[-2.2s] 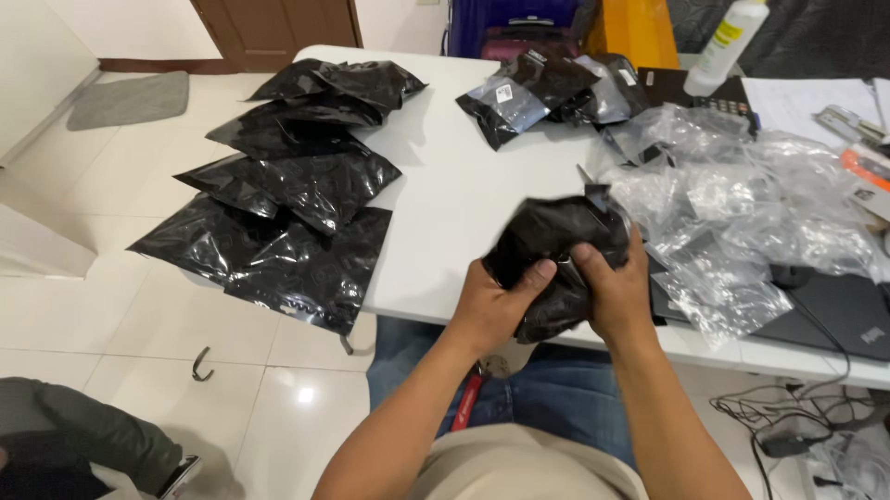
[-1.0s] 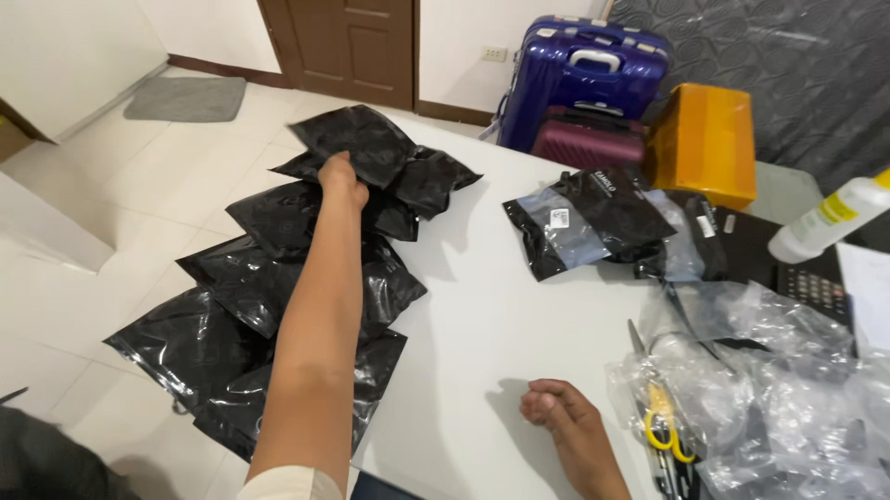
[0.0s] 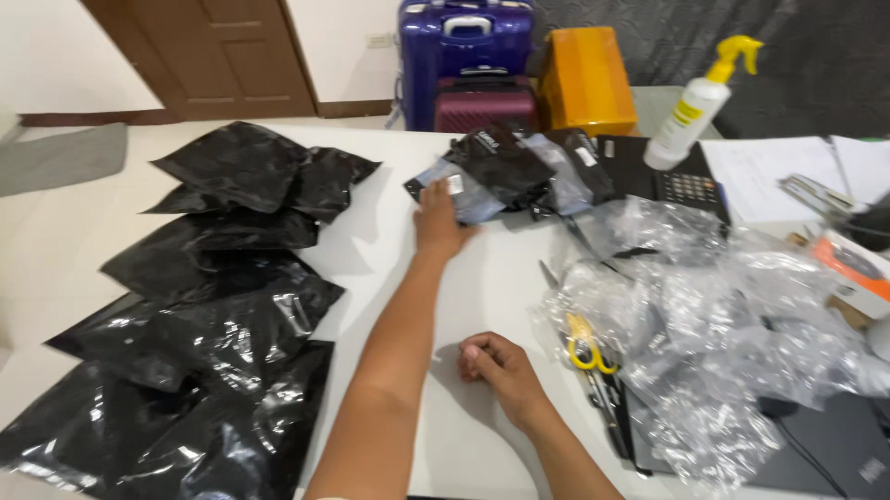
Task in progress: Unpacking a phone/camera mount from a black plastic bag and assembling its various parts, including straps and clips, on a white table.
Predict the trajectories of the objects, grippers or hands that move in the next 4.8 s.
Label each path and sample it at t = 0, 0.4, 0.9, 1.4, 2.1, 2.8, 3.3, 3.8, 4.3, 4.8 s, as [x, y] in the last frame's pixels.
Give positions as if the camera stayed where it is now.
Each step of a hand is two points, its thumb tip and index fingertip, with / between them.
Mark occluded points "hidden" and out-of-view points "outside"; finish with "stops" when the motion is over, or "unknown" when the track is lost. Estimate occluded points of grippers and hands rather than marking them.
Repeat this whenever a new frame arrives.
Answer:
black pouch with window and white label: [480, 178] [477, 309] [477, 376] [480, 400] [478, 374] [476, 362] [483, 376] [485, 379] [488, 398] [489, 396]
left hand: [479, 229]/[443, 180] [425, 322]/[430, 297] [413, 400]/[398, 327] [515, 471]/[505, 444] [500, 440]/[491, 426] [501, 437]/[495, 424] [518, 443]/[498, 443] [511, 428]/[498, 432] [522, 442]/[513, 436] [521, 445]/[514, 441]
right hand: [468, 349]/[462, 353] [551, 314]/[527, 304] [525, 397]/[521, 403] [514, 415]/[505, 419] [508, 412]/[506, 424] [518, 403]/[517, 412] [525, 414]/[519, 406] outside [535, 475]/[528, 453] [534, 474]/[528, 452]

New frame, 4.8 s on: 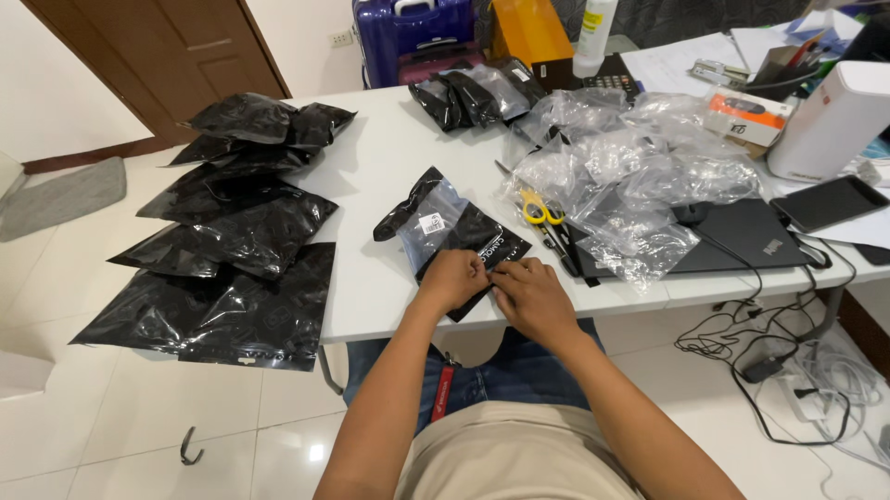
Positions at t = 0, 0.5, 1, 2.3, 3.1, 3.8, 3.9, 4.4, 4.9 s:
black pouch with window and white label: [451, 239] [449, 239] [449, 234] [499, 260] [404, 204] [417, 189] stops
clear plastic strap bag: hidden hidden hidden hidden [535, 237] [466, 211] [460, 214] [469, 231] [457, 229]
black elastic head strap mount: hidden hidden hidden hidden [530, 244] [466, 217] [460, 218] [467, 233] [456, 231]
black phone clamp in clear wrap: hidden hidden hidden hidden [543, 284] [488, 263] [485, 263] [489, 267] [486, 276]
left hand: [483, 275]/[479, 278] [481, 273]/[481, 277] [487, 274]/[480, 274] [423, 220]/[429, 225] [442, 240]/[415, 219] [463, 238]/[442, 208] [446, 230]/[435, 209] [438, 241]/[452, 211] [430, 233]/[421, 213]
right hand: [495, 292]/[490, 282] [500, 290]/[493, 281] [503, 289]/[499, 282] [483, 268]/[477, 252] [530, 233]/[536, 215] [495, 217]/[482, 220] [492, 216]/[475, 220] [492, 221]/[486, 220] [489, 228]/[492, 231]

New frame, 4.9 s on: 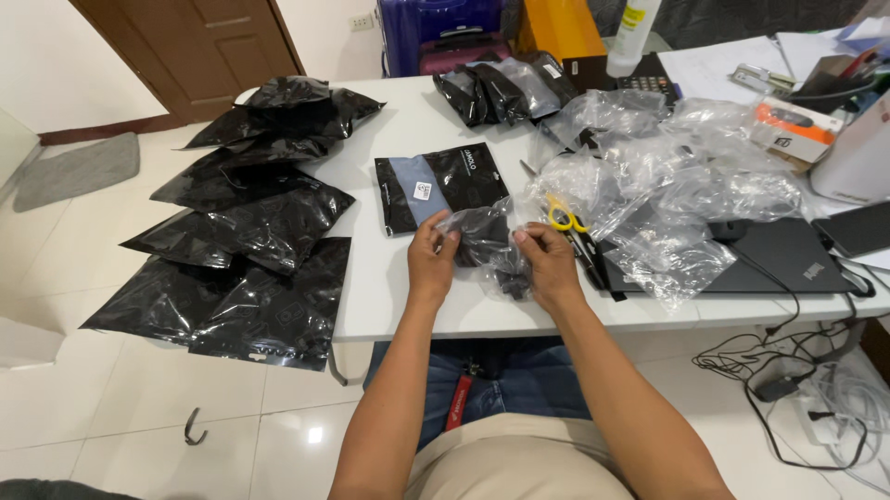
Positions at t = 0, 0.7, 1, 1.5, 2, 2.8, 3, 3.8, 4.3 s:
clear plastic strap bag: [483, 233] [484, 243] [478, 245] [473, 242] [476, 243] [482, 235] [493, 225] [495, 245] [461, 236]
black elastic head strap mount: [481, 235] [480, 242] [473, 244] [470, 242] [470, 242] [477, 237] [493, 224] [495, 248] [493, 243]
left hand: [454, 236]/[447, 214] [524, 278]/[496, 263] [515, 269]/[492, 261] [491, 256]/[489, 260] [493, 255]/[490, 260] [506, 271]/[502, 268] [480, 249]/[469, 240] [482, 245]/[473, 237] [420, 228]/[427, 227]
right hand: [516, 233]/[519, 237] [501, 252]/[508, 255] [503, 250]/[502, 256] [496, 257]/[497, 259] [498, 255]/[500, 260] [501, 260]/[503, 226] [488, 261]/[530, 208] [481, 278]/[507, 232] [503, 253]/[514, 242]

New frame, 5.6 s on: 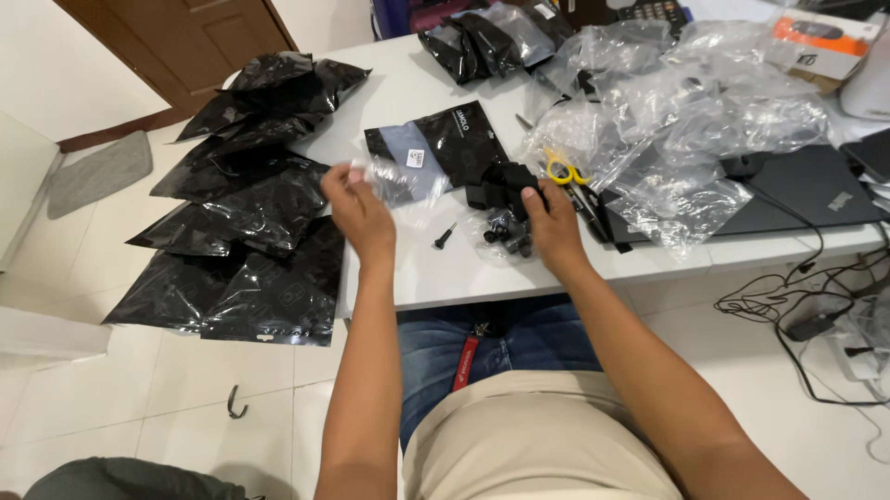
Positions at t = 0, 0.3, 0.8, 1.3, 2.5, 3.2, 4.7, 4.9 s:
clear plastic strap bag: [396, 183] [388, 227] [316, 262] stops
black elastic head strap mount: [506, 187] [519, 186] [514, 175] [486, 193] [487, 236] [464, 215] [495, 195] [522, 193]
left hand: [358, 178]/[356, 169] [387, 215]/[361, 193] [445, 227]/[432, 217] [424, 209]/[426, 179] [448, 216]/[460, 197] [419, 157]/[417, 133] [428, 155]/[422, 102] [451, 184]/[430, 123]
right hand: [529, 188]/[524, 190] [553, 179]/[548, 175] [556, 167]/[559, 172] [546, 167]/[560, 158] [548, 238]/[530, 167] [561, 250]/[545, 169] [550, 235]/[526, 241] [610, 208]/[569, 192]

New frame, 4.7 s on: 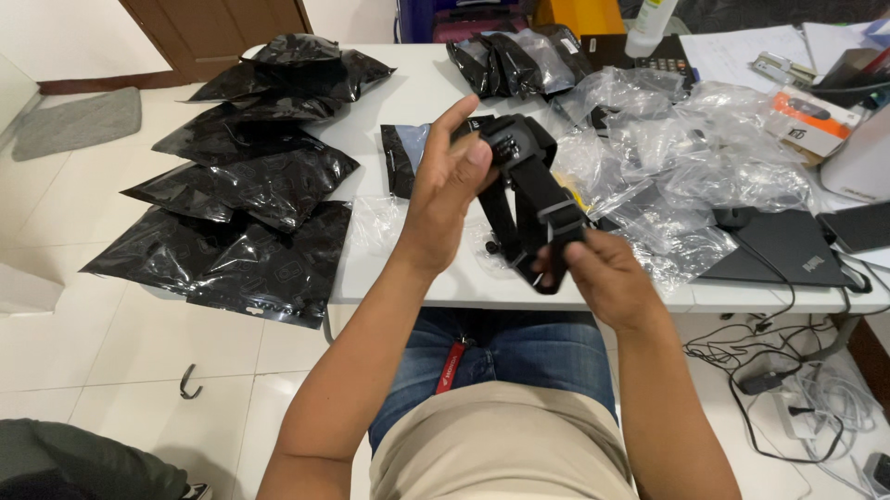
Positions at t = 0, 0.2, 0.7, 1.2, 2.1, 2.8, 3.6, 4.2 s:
black elastic head strap mount: [528, 201] [552, 203] [559, 227] [528, 230] [558, 213] [533, 209] [534, 263] [514, 266]
left hand: [483, 149]/[475, 102] [491, 183]/[477, 124] [503, 190]/[494, 176] [501, 169]/[514, 191] [494, 201]/[489, 186] [386, 167]/[441, 167] [486, 257]/[488, 262] [466, 248]/[450, 264]
right hand: [570, 247]/[545, 251] [630, 231]/[593, 211] [639, 236]/[614, 215] [563, 269]/[551, 239] [685, 195]/[664, 221] [675, 198]/[626, 221] [613, 230]/[604, 230] [593, 239]/[551, 227]

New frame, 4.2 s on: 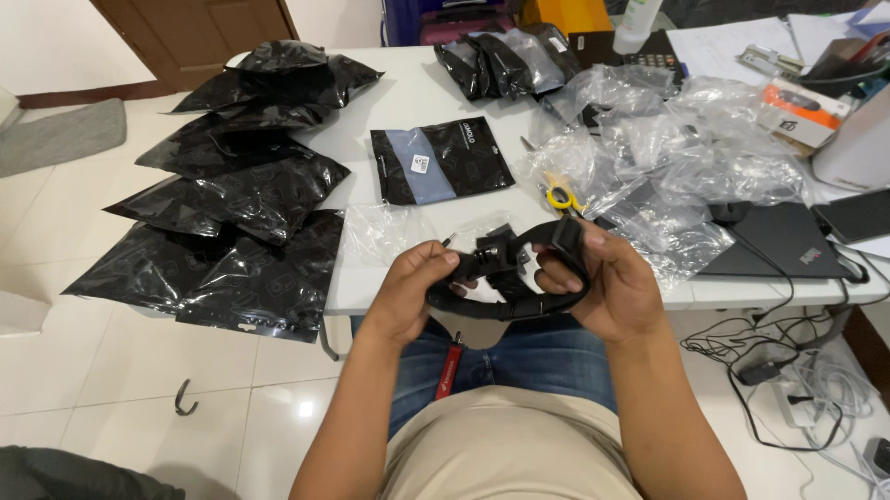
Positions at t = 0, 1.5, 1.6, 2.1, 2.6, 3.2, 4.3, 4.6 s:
black elastic head strap mount: [512, 274] [487, 302] [489, 306] [463, 290] [499, 290] [499, 255] [498, 304] [502, 306]
left hand: [463, 256]/[446, 273] [490, 265]/[503, 257] [485, 263]/[488, 270] [444, 234]/[447, 243] [460, 262]/[467, 236] [528, 305]/[504, 311] [493, 234]/[501, 233] [469, 220]/[482, 224]
right hand: [592, 243]/[549, 232] [494, 287]/[491, 251] [497, 287]/[493, 256] [495, 298]/[491, 273] [529, 258]/[502, 250] [538, 212]/[525, 216] [524, 264]/[500, 255] [526, 291]/[492, 280]

